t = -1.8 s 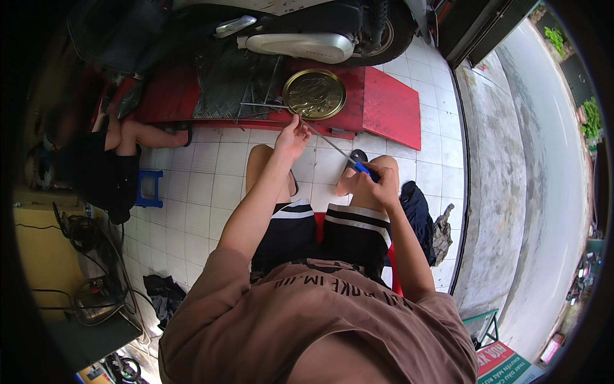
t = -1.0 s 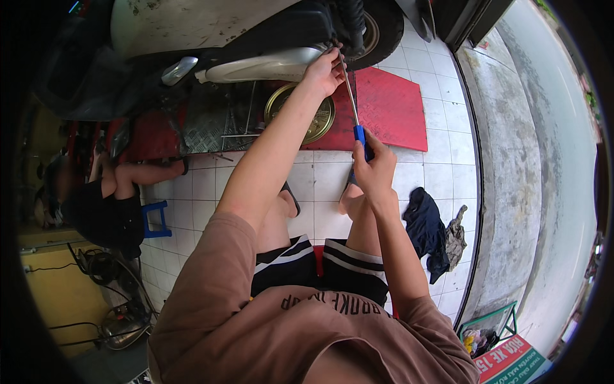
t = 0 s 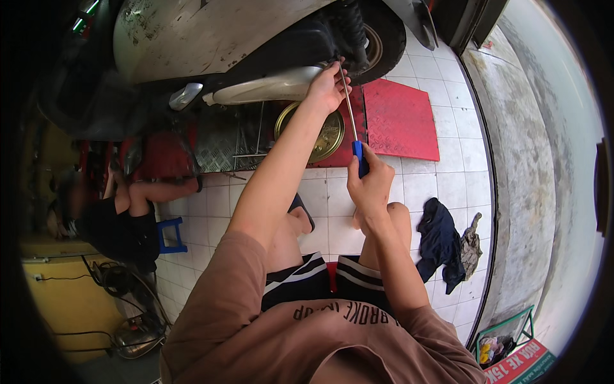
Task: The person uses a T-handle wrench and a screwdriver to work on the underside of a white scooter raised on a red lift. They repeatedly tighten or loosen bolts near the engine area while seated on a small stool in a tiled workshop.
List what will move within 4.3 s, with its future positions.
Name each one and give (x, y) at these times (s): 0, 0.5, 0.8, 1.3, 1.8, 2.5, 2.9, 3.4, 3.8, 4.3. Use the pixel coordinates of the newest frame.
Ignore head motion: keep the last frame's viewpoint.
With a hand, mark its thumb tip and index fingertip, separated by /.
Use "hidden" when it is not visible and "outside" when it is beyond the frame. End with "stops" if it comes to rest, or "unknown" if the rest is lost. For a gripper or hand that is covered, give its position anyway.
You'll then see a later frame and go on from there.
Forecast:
blue-handled screwdriver: (353, 129) (342, 130) (344, 128) (340, 133) (338, 130) (333, 129) (331, 127) (331, 124) (336, 123) (348, 127)
left hand: (337, 62)/(344, 61) (337, 112)/(352, 117) (340, 109)/(344, 115) (343, 117)/(340, 121) (321, 178)/(350, 195) (337, 183)/(329, 182) (324, 181)/(336, 186) (333, 180)/(322, 177) (312, 173)/(350, 174) (363, 179)/(340, 178)
right hand: (358, 156)/(363, 145) (353, 141)/(333, 138) (357, 122)/(347, 137) (335, 153)/(340, 160) (350, 146)/(330, 147) (341, 147)/(322, 144) (337, 143)/(321, 137) (331, 140)/(323, 144) (347, 139)/(326, 137) (341, 139)/(348, 148)

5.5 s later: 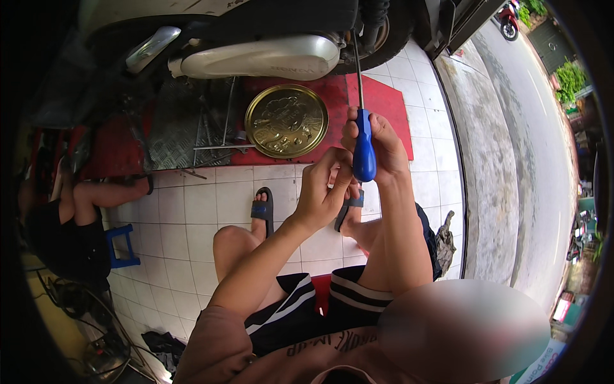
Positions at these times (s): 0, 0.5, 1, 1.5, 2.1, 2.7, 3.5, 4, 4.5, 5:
left hand: (351, 167)/(357, 166) (361, 178)/(351, 175) (356, 175)/(342, 149) (358, 177)/(367, 161) (355, 169)/(375, 184) (361, 177)/(350, 162) (352, 177)/(359, 161) (351, 175)/(359, 161) (358, 179)/(356, 167) (351, 159)/(379, 173)
right hand: (376, 114)/(349, 115) (359, 121)/(338, 120) (363, 117)/(346, 121) (375, 118)/(350, 119) (384, 126)/(358, 111) (355, 122)/(347, 128) (366, 116)/(348, 123) (367, 111)/(346, 114) (376, 110)/(358, 114) (374, 111)/(357, 114)

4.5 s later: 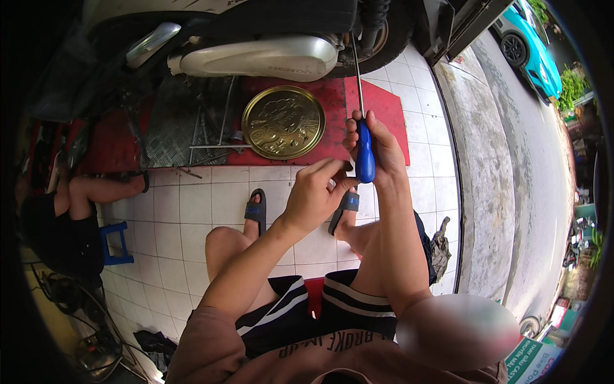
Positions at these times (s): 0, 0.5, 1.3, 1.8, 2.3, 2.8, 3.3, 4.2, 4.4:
blue-handled screwdriver: (363, 110) (359, 111) (345, 112) (355, 151) (341, 146) (314, 143) (281, 136) (270, 149) (276, 144)
left hand: (353, 181)/(351, 169) (347, 160)/(375, 175) (346, 169)/(332, 165) (297, 165)/(288, 156) (296, 142)/(293, 141) (235, 123)/(241, 122) (214, 114)/(220, 113) (204, 105)/(210, 104) (213, 89)/(216, 87)
right hand: (373, 111)/(355, 116) (371, 112)/(354, 116) (349, 119)/(333, 126) (368, 159)/(371, 165) (354, 153)/(355, 156) (326, 146)/(330, 146) (304, 144)/(311, 147) (304, 180)/(289, 154) (305, 176)/(290, 145)

